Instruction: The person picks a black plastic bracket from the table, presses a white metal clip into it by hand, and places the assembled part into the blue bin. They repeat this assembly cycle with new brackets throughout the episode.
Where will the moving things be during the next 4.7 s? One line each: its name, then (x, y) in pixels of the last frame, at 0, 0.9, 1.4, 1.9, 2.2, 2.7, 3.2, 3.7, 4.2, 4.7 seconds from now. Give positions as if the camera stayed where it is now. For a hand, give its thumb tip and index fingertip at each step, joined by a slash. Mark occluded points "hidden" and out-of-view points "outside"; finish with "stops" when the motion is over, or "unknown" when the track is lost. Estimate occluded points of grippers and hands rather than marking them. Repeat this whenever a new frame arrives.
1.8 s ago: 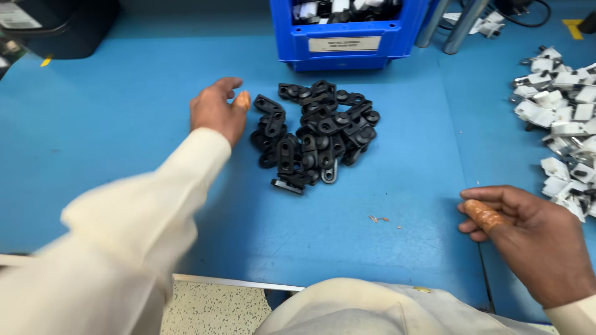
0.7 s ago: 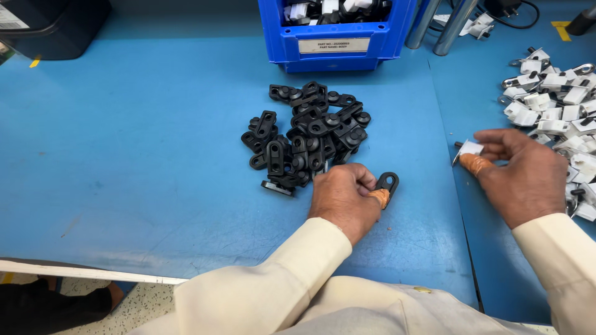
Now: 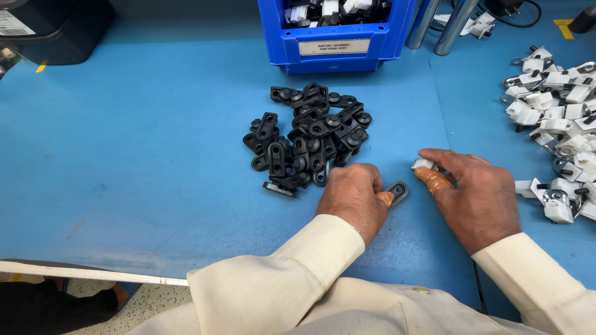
black plastic bracket: (395, 194) (384, 220) (401, 258) (427, 251) (437, 242) (422, 213) (428, 240) (424, 243) (421, 259) (375, 252)
white metal clip: (424, 165) (397, 205) (411, 239) (438, 237) (444, 219) (439, 213) (439, 230) (446, 249) (435, 267) (381, 256)
left hand: (390, 199)/(379, 198) (373, 213)/(363, 210) (389, 240)/(372, 260) (405, 229)/(413, 235) (423, 220)/(420, 227) (424, 232)/(420, 233) (419, 235)/(425, 235) (446, 276)/(431, 277) (434, 282)/(428, 288) (373, 275)/(379, 282)
right hand: (419, 175)/(424, 151) (400, 220)/(405, 193) (415, 249)/(419, 220) (448, 250)/(437, 221) (445, 231)/(444, 203) (454, 220)/(437, 199) (444, 232)/(439, 212) (456, 253)/(446, 248) (451, 266)/(441, 261) (404, 255)/(402, 267)

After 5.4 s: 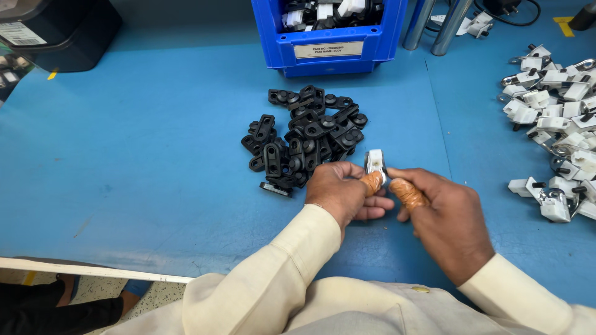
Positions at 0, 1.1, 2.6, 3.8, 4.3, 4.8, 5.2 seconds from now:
black plastic bracket: (372, 167) (406, 160) (425, 193) (391, 198) (209, 90) hidden hidden
white metal clip: (375, 162) (407, 156) (427, 192) (394, 200) (207, 90) hidden hidden
black plastic bracket: (264, 128) (264, 128) (264, 128) (264, 128) (264, 128) (264, 128) (189, 175)
left hand: (375, 177)/(375, 180) (417, 171)/(410, 172) (409, 216)/(413, 201) (393, 221)/(384, 195) (183, 242)/(187, 231) (162, 189)/(158, 176) (193, 181)/(184, 167)
right hand: (404, 192)/(391, 178) (437, 175)/(425, 175) (455, 196)/(438, 195) (418, 197)/(409, 193) (209, 86)/(207, 87) (292, 256)/(293, 247) (406, 241)/(425, 222)

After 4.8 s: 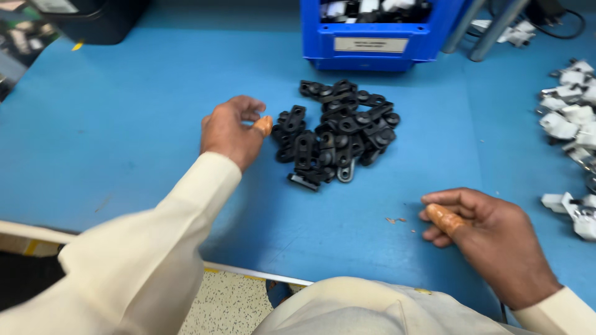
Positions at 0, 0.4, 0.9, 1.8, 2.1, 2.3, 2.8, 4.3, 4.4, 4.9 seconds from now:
black plastic bracket: (293, 119) (292, 112) (372, 129) (417, 209) (414, 203) (437, 189) (455, 197) (448, 187) (448, 185) (457, 197)
white metal clip: (557, 203) (557, 203) (499, 160) (474, 190) (459, 191) (477, 166) (469, 177) (460, 179) stops
left hand: (269, 121)/(262, 106) (297, 118)/(286, 102) (377, 134)/(377, 120) (417, 202)/(402, 198) (405, 193)/(400, 191) (426, 177)/(416, 177) (442, 188)/(420, 198) (449, 207)/(444, 205) (450, 201)/(441, 203) (441, 189)/(449, 193)
right hand: (435, 210)/(427, 202) (567, 206)/outside (496, 171)/(509, 155) (462, 206)/(472, 176) (463, 208)/(458, 179) (468, 182)/(475, 155) (469, 190)/(475, 164) (477, 191)/(461, 168) (487, 194)/(461, 167) (479, 188)/(465, 164)

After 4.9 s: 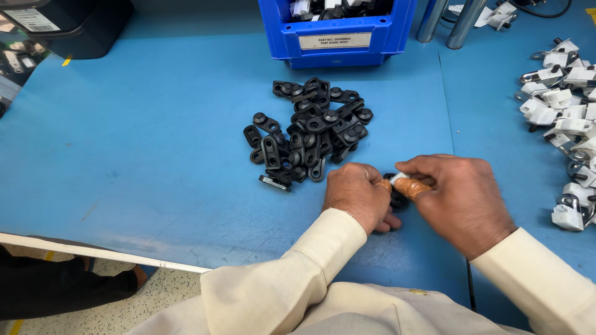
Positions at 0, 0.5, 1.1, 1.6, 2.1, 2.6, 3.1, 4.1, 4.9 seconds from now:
black plastic bracket: (396, 194) (395, 190) (396, 190) (384, 187) (393, 191) (390, 192) (373, 181) (386, 179) (394, 193)
white metal clip: (399, 179) (401, 178) (400, 182) (387, 180) (396, 183) (388, 187) (375, 177) (387, 175) (400, 197)
left hand: (381, 187)/(390, 190) (388, 205)/(390, 201) (400, 197)/(394, 205) (383, 200)/(371, 186) (391, 201)/(388, 177) (392, 198)/(380, 178) (379, 191)/(373, 163) (388, 199)/(384, 167) (384, 191)/(379, 177)
right hand: (413, 184)/(402, 163) (403, 187)/(401, 173) (403, 179)/(404, 183) (405, 187)/(402, 191) (410, 181)/(402, 198) (414, 193)/(404, 187) (404, 201)/(394, 198) (408, 183)/(403, 195) (411, 192)/(402, 192)

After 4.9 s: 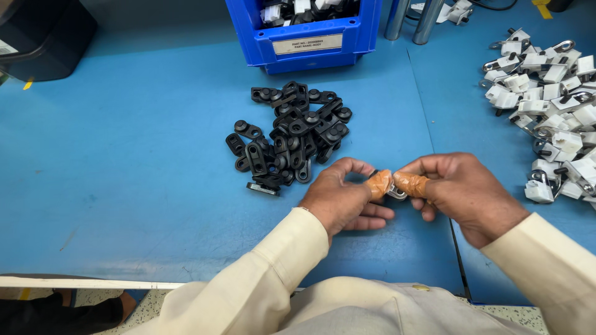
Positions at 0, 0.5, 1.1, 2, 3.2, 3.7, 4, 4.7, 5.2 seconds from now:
black plastic bracket: (389, 185) (395, 168) (396, 167) (391, 174) (395, 180) (395, 182) (407, 179) (393, 174) (372, 173)
white metal clip: (395, 189) (397, 163) (395, 163) (392, 174) (394, 181) (394, 179) (410, 176) (400, 170) (375, 173)
left hand: (380, 184)/(373, 172) (377, 168)/(382, 167) (372, 174)/(380, 166) (395, 179)/(387, 173) (404, 185)/(389, 180) (396, 190)/(391, 173) (403, 197)/(389, 159) (399, 185)/(387, 169) (361, 185)/(363, 162)
right hand: (405, 182)/(396, 184) (411, 167)/(407, 177) (418, 174)/(407, 170) (419, 168)/(406, 178) (424, 161)/(409, 170) (419, 174)/(408, 176) (436, 188)/(422, 179) (416, 169)/(406, 169) (395, 177)/(385, 164)

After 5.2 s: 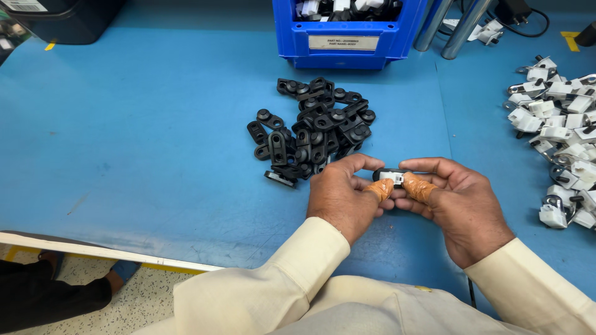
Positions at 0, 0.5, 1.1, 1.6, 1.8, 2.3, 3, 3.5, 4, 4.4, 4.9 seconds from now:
black plastic bracket: (389, 177) outside hidden hidden hidden hidden hidden hidden hidden hidden hidden
white metal clip: (392, 178) outside hidden hidden hidden hidden hidden hidden hidden hidden hidden
black plastic bracket: (270, 119) (270, 119) (268, 116) (256, 99) (285, 97) (385, 195) (385, 228) (403, 202) (405, 203) (413, 198) (430, 193)
white metal clip: (552, 214) (552, 214) (552, 214) (524, 205) (495, 196) (491, 193) (465, 198) (415, 160) (428, 161) (444, 163) (443, 185)
left hand: (379, 187)/(382, 165) (305, 177)/(310, 169) (276, 125)/(271, 105) (258, 103)/(248, 80) (284, 109)/(276, 73) (362, 202)/(379, 185) (380, 211)/(364, 208) (391, 202)/(391, 183) (390, 205)/(384, 195) (399, 194)/(389, 188) (422, 196)/(408, 194)
right hand: (411, 183)/(402, 170) (389, 4)/outside (447, 220)/(440, 211) (534, 225)/(538, 210) (543, 197)/(554, 180) (497, 206)/(489, 189) (458, 216)/(459, 185) (398, 175)/(397, 143) (422, 173)/(433, 142) (444, 177)/(453, 153) (448, 197)/(455, 173)

